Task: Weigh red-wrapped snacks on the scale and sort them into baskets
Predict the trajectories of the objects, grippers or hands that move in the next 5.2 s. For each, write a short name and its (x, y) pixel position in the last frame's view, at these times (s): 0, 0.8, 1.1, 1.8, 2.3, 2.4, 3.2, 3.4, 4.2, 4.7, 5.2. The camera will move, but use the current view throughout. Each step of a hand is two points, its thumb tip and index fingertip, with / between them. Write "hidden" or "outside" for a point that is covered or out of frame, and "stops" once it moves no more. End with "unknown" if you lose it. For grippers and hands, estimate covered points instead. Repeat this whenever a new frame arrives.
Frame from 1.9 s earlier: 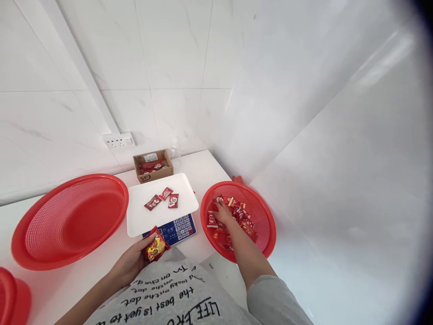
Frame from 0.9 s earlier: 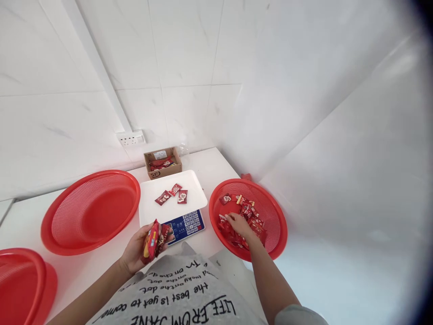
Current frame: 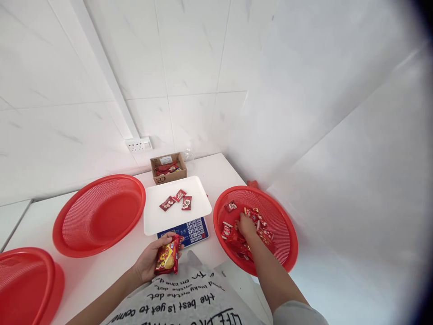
red and yellow snack packet: (167, 255) (164, 260) (166, 260) (166, 252) (190, 252) (200, 245) (224, 234) stops
oblong dark red snack packet: (167, 203) (167, 203) (167, 203) (167, 203) (167, 203) (167, 203) (158, 210) (142, 213) (134, 214) (129, 214) (129, 214)
bright red packet with round logo: hidden hidden (236, 211) (176, 214) (176, 214) (176, 214) (176, 214) (176, 214) (176, 214) (177, 216) (124, 215)
left hand: (173, 240)/(174, 232) (171, 241)/(170, 239) (172, 241)/(174, 241) (171, 236)/(171, 236) (187, 238)/(189, 229) (183, 234)/(183, 223) (154, 217)/(160, 205) (141, 217)/(145, 209) (129, 217)/(124, 210) (180, 226)/(184, 216) (122, 215)/(127, 210)

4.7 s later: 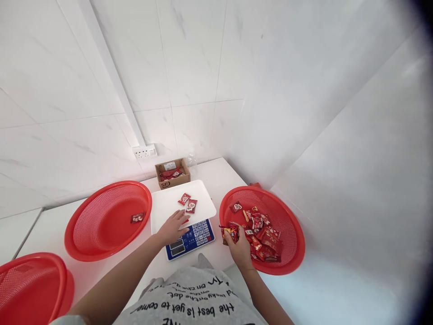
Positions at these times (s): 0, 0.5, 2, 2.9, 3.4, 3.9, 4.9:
small red and white snack packet: (184, 199) (184, 199) (179, 209) (123, 231) (116, 237) stops
small red and white snack packet: (191, 206) (191, 206) (182, 214) (144, 229) (114, 241) stops
bright red packet with round logo: (183, 219) (133, 219) (132, 233) (132, 233) (132, 233) (132, 233) hidden
left hand: (186, 229)/(189, 219) (130, 218)/(135, 214) (178, 218)/(185, 215) (128, 229)/(129, 229) (165, 222)/(167, 219) (171, 236)/(174, 234) (185, 248)/(188, 245)

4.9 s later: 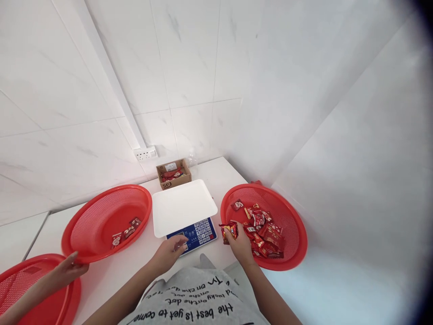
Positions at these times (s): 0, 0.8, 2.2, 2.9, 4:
red and yellow snack packet: (229, 231) (229, 232) (202, 243) (180, 215) (177, 207)
dark red packet with white picture: hidden hidden hidden (210, 246) (192, 248)
left hand: (188, 246)/(190, 243) (195, 248)/(197, 247) (202, 242)/(203, 239) (181, 218)/(177, 214) (193, 237)/(195, 240)
right hand: (227, 228)/(230, 223) (227, 228)/(230, 223) (203, 237)/(200, 229) (205, 245)/(205, 233) (213, 245)/(211, 232)

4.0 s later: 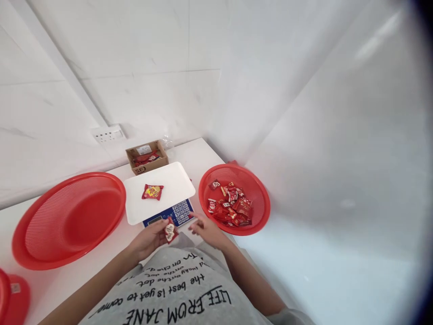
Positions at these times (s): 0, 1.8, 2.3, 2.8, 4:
dark red packet with white picture: (170, 231) (158, 232) (158, 237) (158, 239) (155, 236)
left hand: (171, 221)/(173, 222) (161, 220)/(162, 222) (159, 223)/(160, 226) stops

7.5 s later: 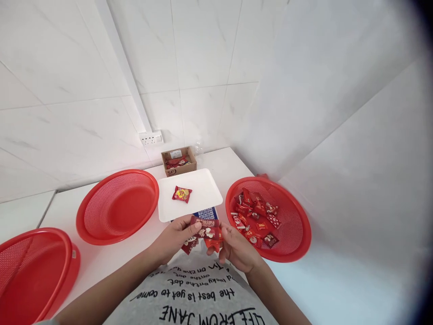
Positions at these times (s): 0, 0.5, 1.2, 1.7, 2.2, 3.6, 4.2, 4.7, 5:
dark red packet with white picture: (189, 243) (177, 223) (179, 243) (181, 240) (177, 243) (175, 217) (181, 228) stops
maroon snack packet with lettering: (205, 227) (180, 207) stops
small orange-red snack packet: (214, 242) (210, 239) (193, 203) stops
left hand: (204, 222)/(202, 230) (181, 212)/(182, 215) (189, 233)/(187, 235) (190, 237)/(188, 230) (186, 236)/(184, 233) (178, 214)/(176, 209) (185, 225)/(185, 219) (187, 227)/(187, 222) (188, 226)/(188, 221)
right hand: (220, 228)/(210, 227) (210, 233)/(210, 233) (198, 209)/(200, 203) (245, 215)/(243, 210) (245, 231)/(248, 218) (245, 231)/(248, 218) (247, 236)/(247, 219) unknown

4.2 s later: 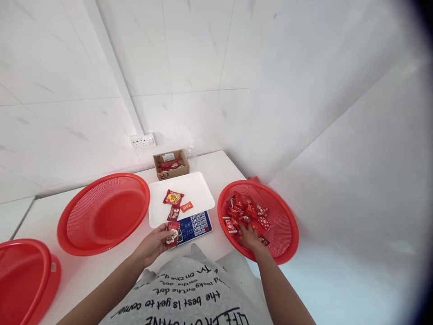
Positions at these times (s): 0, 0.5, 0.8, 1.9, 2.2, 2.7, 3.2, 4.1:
dark red packet with white picture: (172, 234) (173, 236) (173, 234) (178, 239) (176, 240) (177, 242) (177, 240) (164, 212)
left hand: (176, 231)/(176, 224) (178, 233)/(179, 228) (179, 232)/(180, 226) (184, 236)/(182, 231) (182, 237)/(180, 232) (184, 239)/(182, 233) (183, 236)/(181, 231) (170, 222)/(170, 211)

